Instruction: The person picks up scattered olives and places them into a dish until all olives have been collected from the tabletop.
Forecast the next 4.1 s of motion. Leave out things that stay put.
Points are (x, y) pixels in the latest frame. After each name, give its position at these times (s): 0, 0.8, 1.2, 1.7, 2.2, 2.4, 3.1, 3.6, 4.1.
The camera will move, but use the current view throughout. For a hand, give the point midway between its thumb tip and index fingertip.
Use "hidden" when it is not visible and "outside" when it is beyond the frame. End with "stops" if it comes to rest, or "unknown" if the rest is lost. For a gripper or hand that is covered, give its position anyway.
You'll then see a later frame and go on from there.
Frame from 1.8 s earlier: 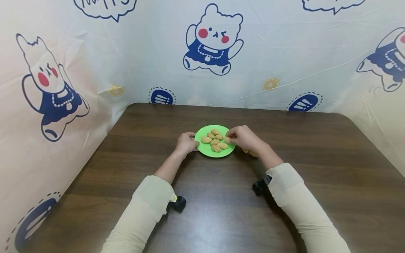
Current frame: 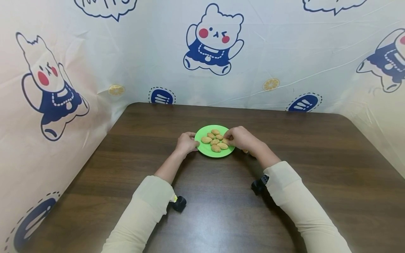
right hand: (219, 141) (224, 140) (228, 140) (236, 143) (246, 149) (247, 151) stops

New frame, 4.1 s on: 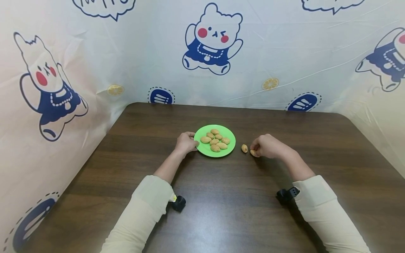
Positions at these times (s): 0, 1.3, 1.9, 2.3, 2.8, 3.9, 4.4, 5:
yellow-brown olive: (254, 153) (246, 145) (241, 141) (235, 138) (230, 135) (227, 134) stops
right hand: (248, 153) (241, 146) (235, 142) (228, 139) (223, 135) (221, 134) stops

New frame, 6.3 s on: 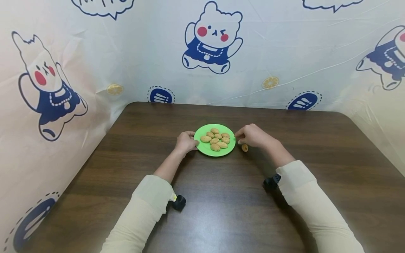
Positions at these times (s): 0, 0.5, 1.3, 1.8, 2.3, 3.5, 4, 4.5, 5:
yellow-brown olive: (244, 148) (244, 148) (244, 148) (244, 147) (244, 147) (241, 141) (233, 137) (224, 136) (214, 138)
right hand: (231, 140) (236, 144) (238, 147) (238, 147) (238, 147) (235, 141) (226, 136) (217, 136) (209, 139)

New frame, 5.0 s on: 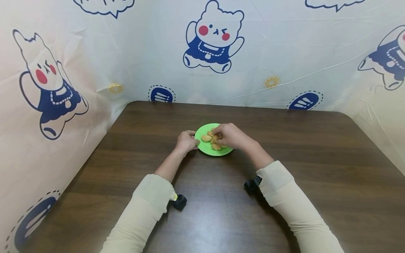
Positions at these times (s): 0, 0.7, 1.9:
yellow-brown olive: (215, 138) (207, 142) (208, 146)
right hand: (210, 139) (200, 142) (203, 146)

